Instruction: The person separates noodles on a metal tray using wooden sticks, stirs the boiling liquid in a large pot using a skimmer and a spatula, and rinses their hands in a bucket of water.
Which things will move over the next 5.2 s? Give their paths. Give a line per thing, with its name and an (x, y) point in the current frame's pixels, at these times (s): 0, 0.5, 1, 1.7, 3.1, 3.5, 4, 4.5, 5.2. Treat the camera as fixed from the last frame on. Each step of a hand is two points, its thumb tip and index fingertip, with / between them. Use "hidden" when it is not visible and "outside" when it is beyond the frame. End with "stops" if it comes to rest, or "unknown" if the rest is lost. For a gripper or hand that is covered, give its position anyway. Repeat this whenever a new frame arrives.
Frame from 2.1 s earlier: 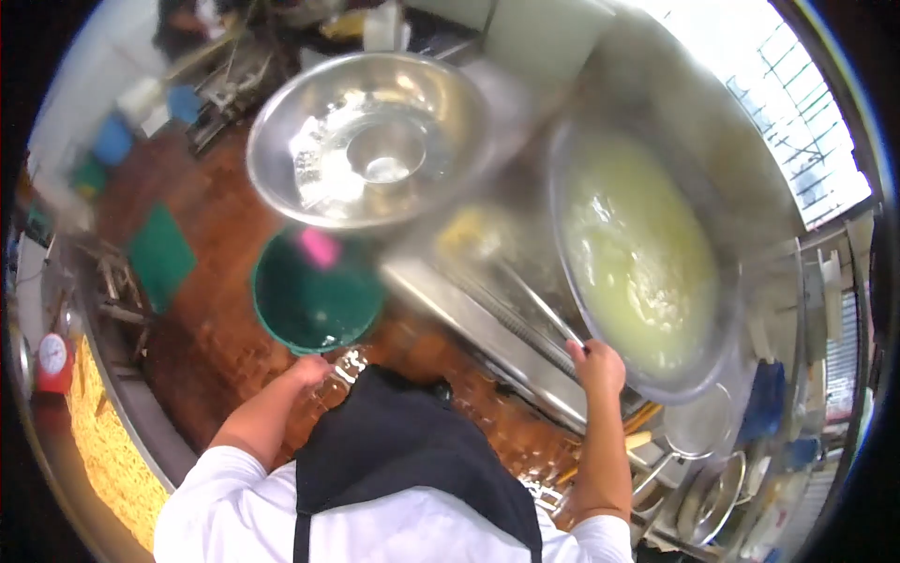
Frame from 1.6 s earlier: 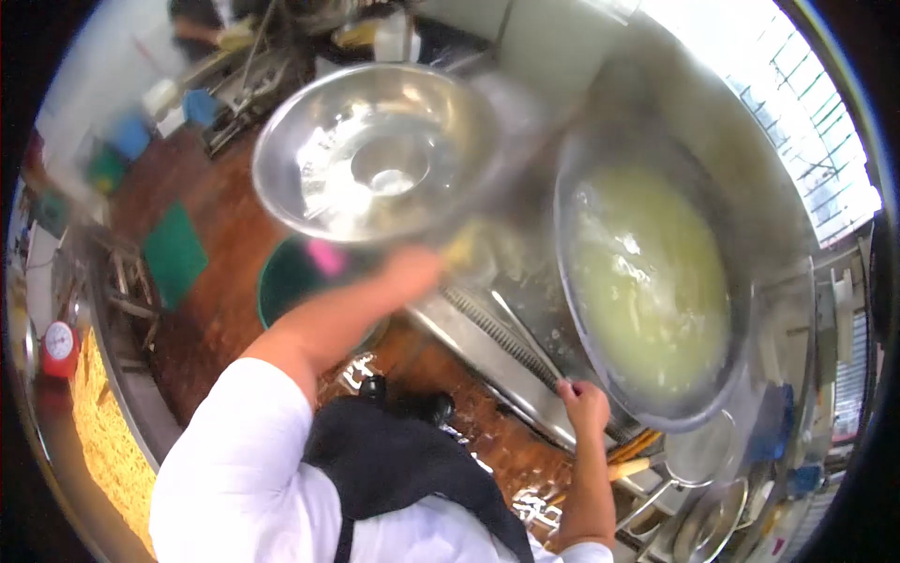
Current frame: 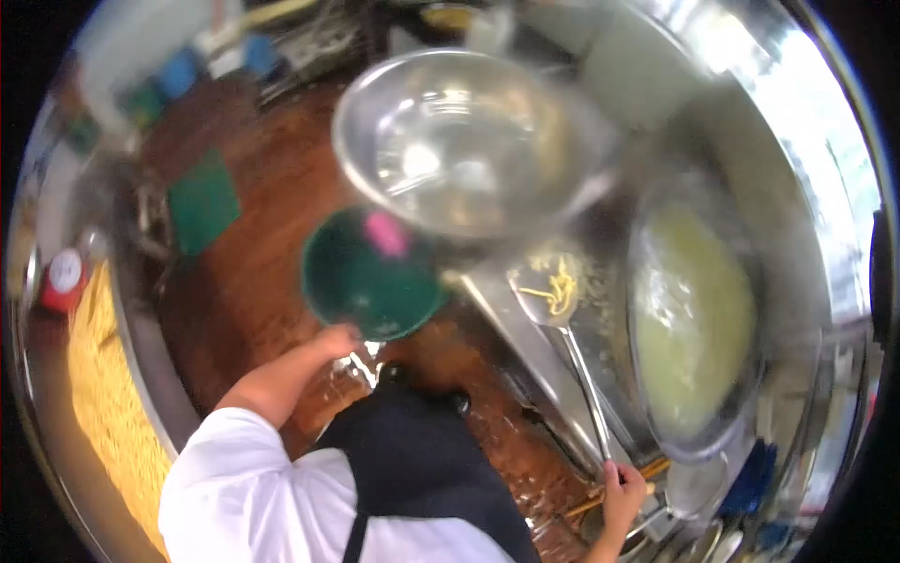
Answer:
long-handled metal spatula: (577, 359) (396, 314) (321, 224) (322, 124) (596, 376) (601, 358) (602, 374) (566, 345) (616, 357)
clump of yellow noodle scraps: (560, 290) (345, 261) (277, 178) hidden hidden hidden hidden hidden hidden
left hand: (362, 349)/(354, 344) (296, 397)/(289, 408) (263, 363)/(263, 373) (232, 283)/(230, 289) (450, 279)/(439, 274) (459, 274)/(447, 265) (441, 289)/(432, 270) (406, 352)/(396, 342) (532, 286)/(537, 278)
right hand: (607, 468)/(612, 472) (486, 395)/(501, 392) (359, 273)/(376, 282) (323, 148)/(310, 160) (563, 483)/(561, 490) (591, 466)/(596, 474) (644, 464)/(660, 461) (605, 430)/(619, 427) (651, 435)/(664, 436)

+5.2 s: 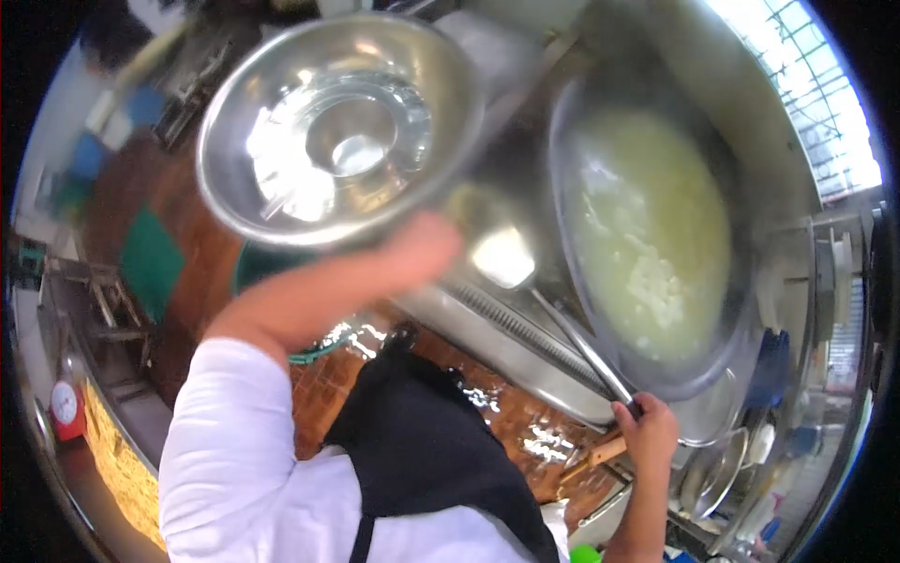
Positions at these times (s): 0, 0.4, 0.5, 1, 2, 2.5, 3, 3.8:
long-handled metal spatula: (558, 321) (561, 336) (556, 328) (518, 314) (522, 327) (445, 389) (278, 392) (188, 190)
clump of yellow noodle scraps: (468, 207) (472, 221) (473, 225) (479, 245) (479, 247) (391, 303) (214, 341) hidden
left hand: (439, 262)/(445, 248) (457, 225)/(460, 213) (455, 233)/(452, 228) (451, 238)/(447, 239) (420, 328)/(412, 320) (313, 383)/(311, 371) (232, 408)/(229, 415) (170, 309)/(177, 314)
right hand: (619, 409)/(637, 405) (614, 419)/(629, 414) (607, 409)/(622, 403) (567, 391)/(580, 381) (554, 434)/(569, 429) (469, 491)/(486, 486) (335, 476)/(353, 470) (190, 212)/(190, 227)

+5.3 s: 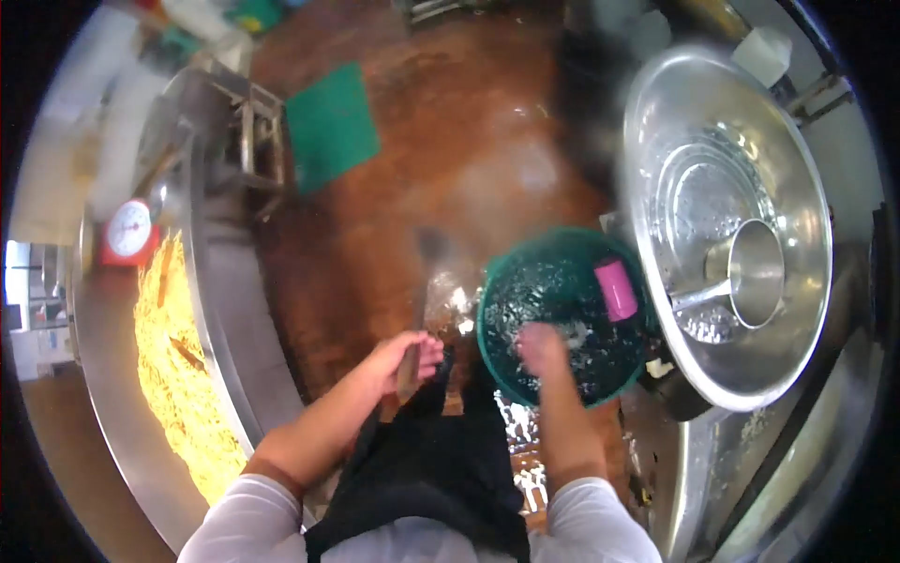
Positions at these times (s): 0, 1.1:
long-handled metal spatula: (420, 307) (394, 327)
left hand: (424, 334)/(433, 343) (374, 391)/(362, 391)
right hand: (540, 324)/(528, 324) (564, 325)/(555, 330)

